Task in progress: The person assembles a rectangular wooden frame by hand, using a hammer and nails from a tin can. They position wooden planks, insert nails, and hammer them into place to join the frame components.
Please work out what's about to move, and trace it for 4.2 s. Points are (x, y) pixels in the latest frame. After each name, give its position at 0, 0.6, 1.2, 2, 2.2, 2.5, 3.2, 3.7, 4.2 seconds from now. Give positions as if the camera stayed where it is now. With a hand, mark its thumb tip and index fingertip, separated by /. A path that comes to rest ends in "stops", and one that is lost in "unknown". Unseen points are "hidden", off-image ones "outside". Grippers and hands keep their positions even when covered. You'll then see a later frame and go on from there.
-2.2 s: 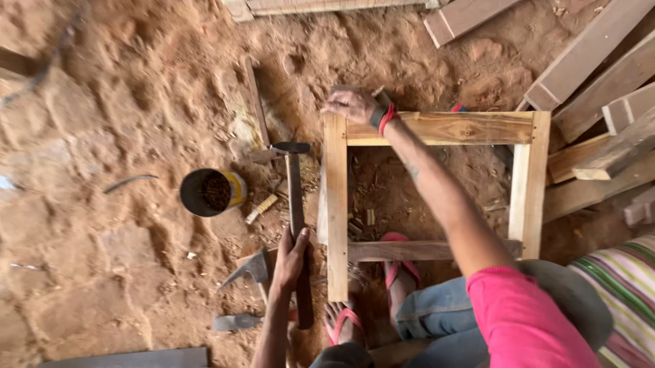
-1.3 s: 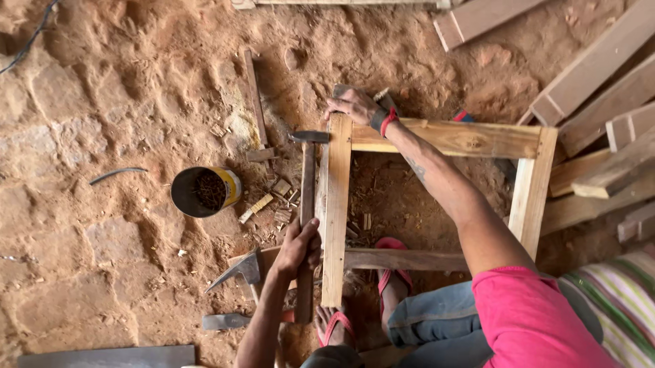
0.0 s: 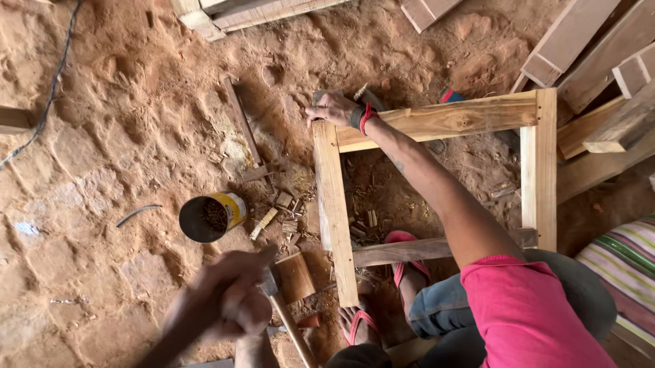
hammer with wooden handle: (189, 322) (228, 322) (237, 325) (273, 183) (226, 327) (308, 205) (327, 224) (335, 224) (337, 226)
left hand: (247, 273)/(253, 264) (273, 253)/(274, 248) (283, 249)/(280, 243) (296, 235)/(296, 230) (268, 252)/(265, 241) (317, 238)/(303, 228) (329, 255)/(324, 255) (334, 252)/(332, 253) (337, 255)/(334, 255)
right hand: (297, 112)/(304, 127) (297, 111)/(302, 125) (295, 108)/(303, 124) (298, 108)/(306, 124) (297, 110)/(303, 124) (295, 106)/(304, 119) (351, 66)/(347, 62) (337, 109)/(336, 103) (334, 117)/(335, 110)

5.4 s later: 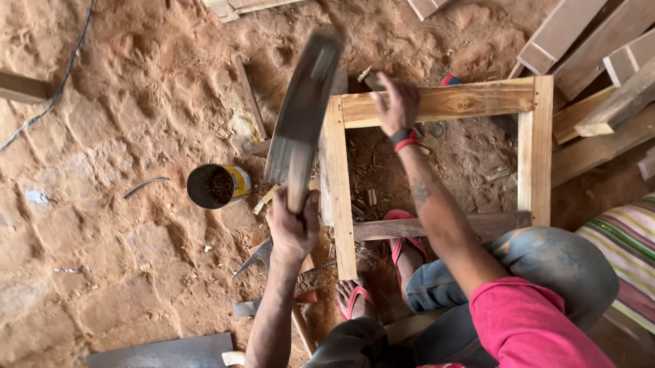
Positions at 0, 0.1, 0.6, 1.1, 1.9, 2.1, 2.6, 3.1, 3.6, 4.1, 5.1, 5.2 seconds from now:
hammer with wooden handle: (299, 164) (296, 162) (156, 265) (188, 177) (317, 164) (278, 137) (306, 156) (326, 171) (323, 166) (321, 167) (301, 230) (301, 230)
light wooden frame with dark crossbar: (438, 167) (438, 167) (436, 168) (432, 171) (438, 167) (437, 169) (438, 169) (438, 168) (439, 167) (440, 166) (442, 153) (450, 146)
left hand: (309, 199)/(302, 191) (306, 203)/(307, 202) (279, 197)/(284, 194) (245, 193)/(247, 182) (318, 186)/(310, 180) (288, 189)/(287, 190) (309, 191)/(306, 183) (324, 202)/(317, 202) (322, 198)/(314, 195) (321, 193)/(311, 191) (372, 245)/(334, 225) (372, 247)/(338, 223)
right hand: (365, 89)/(370, 70) (373, 89)/(380, 73) (375, 94)/(376, 89) (374, 92)/(376, 88) (375, 94)/(376, 87) (376, 93)/(378, 87) (377, 94)/(379, 91) (378, 90)/(379, 87) (378, 91)/(381, 89) (380, 91)/(382, 89) (461, 54)/(448, 49) (463, 44)/(454, 40)

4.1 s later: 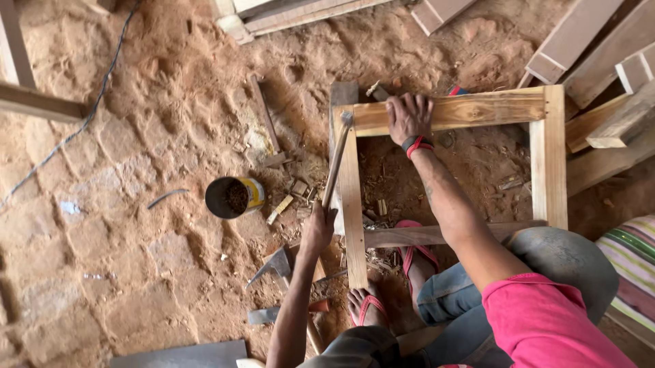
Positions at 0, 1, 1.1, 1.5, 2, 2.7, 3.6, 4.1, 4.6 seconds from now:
hammer with wooden handle: (332, 178) (313, 239) stops
light wooden frame with dark crossbar: (450, 176) (456, 158) (465, 151) (357, 103) (199, 305) outside (151, 319) stops
left hand: (332, 204)/(323, 201) (383, 255)/(346, 235) (383, 256)/(350, 233) (253, 305)/(241, 293) (310, 300)/(297, 293) (153, 294)/(154, 290) (295, 266)/(288, 259) (323, 249)/(314, 246) (336, 265)/(318, 251)
right hand: (388, 103)/(390, 102) (467, 66)/(455, 62) (469, 57)/(460, 53) (304, 103)/(299, 77) (296, 320)/(245, 311) (290, 200)/(270, 184) (364, 51)/(355, 13) (338, 0)/outside (370, 72)/(360, 28)

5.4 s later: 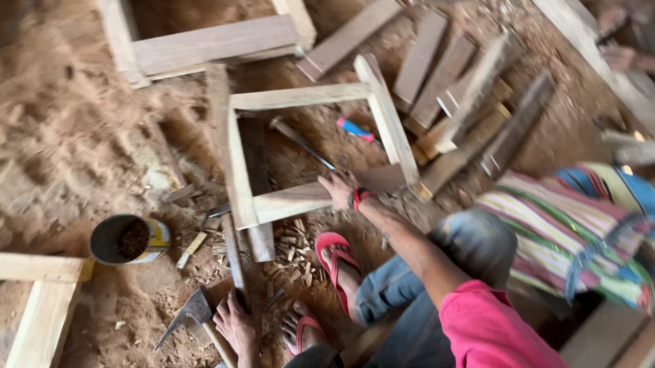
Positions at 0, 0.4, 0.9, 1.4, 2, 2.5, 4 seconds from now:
hammer with wooden handle: (234, 261) (237, 264) (227, 261) (239, 278) (229, 298) (233, 295) (195, 302)
left hand: (259, 294)/(230, 285) (254, 288)/(227, 285) (227, 305)/(211, 290) (253, 309)/(233, 302) (248, 314)/(253, 315) (260, 307)/(259, 309) (141, 222)/(138, 221)
right hand: (331, 208)/(318, 176) (332, 214)/(317, 179) (304, 224)/(299, 184) (306, 220)/(304, 186) (282, 230)/(276, 189) (283, 231)/(276, 186) (287, 224)/(284, 186)

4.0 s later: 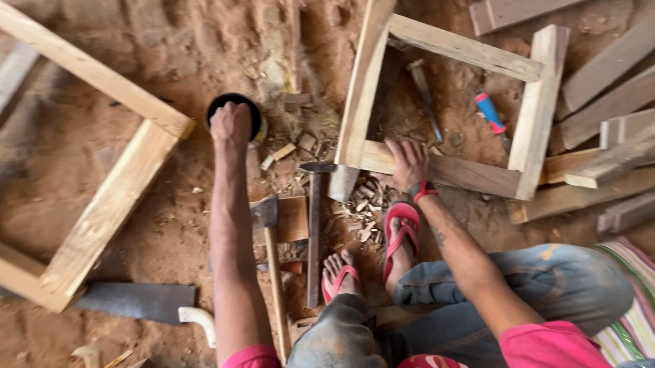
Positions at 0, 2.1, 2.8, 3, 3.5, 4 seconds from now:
hammer with wooden handle: (314, 230) (314, 230) (314, 230) (314, 230) (324, 229) (329, 228)
pale wooden frame with two-tone rail: (450, 110) outside (457, 110) stops
a few small nails: hidden (234, 137) (306, 203) (340, 211) (356, 196) (372, 157)
left hand: (246, 108)/(243, 105) (239, 127)/(242, 129) (320, 200)/(322, 195) (337, 209)/(336, 203) (326, 241)/(317, 226) (317, 250)/(307, 236)
right hand: (368, 174)/(385, 135) (531, 69)/(512, 22) (382, 186)/(383, 158) (343, 192)/(339, 185) (361, 184)/(362, 183) (374, 159)/(371, 152)

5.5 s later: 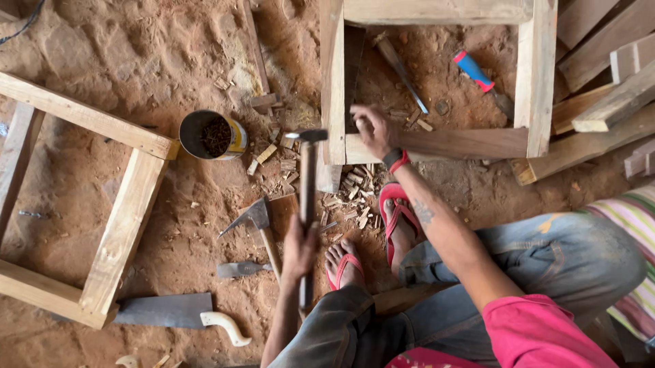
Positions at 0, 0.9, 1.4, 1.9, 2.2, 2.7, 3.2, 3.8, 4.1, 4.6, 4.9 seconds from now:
hammer with wooden handle: (307, 204) (302, 192) (307, 185) (329, 160) (299, 169) (260, 239) (250, 260) (303, 219) (320, 156) (308, 164) (332, 179)
left hand: (313, 222)/(311, 217) (314, 223)/(312, 228) (322, 222)/(321, 226) (320, 220)/(313, 214) (310, 223)/(309, 214) (300, 230)/(302, 223) (297, 235)/(289, 219) (301, 213)/(298, 213) (304, 217)/(301, 217) (299, 214)/(293, 215) (308, 214)/(300, 214)
right hand: (354, 114)/(347, 106) (349, 120)/(320, 110) (349, 119)/(320, 111) (335, 130)/(319, 112) (346, 122)/(321, 113) (343, 118)/(319, 112) (345, 116)/(318, 111) (346, 118)/(319, 110) (347, 117)/(320, 108) (347, 114)/(316, 109) (343, 133)/(319, 114)

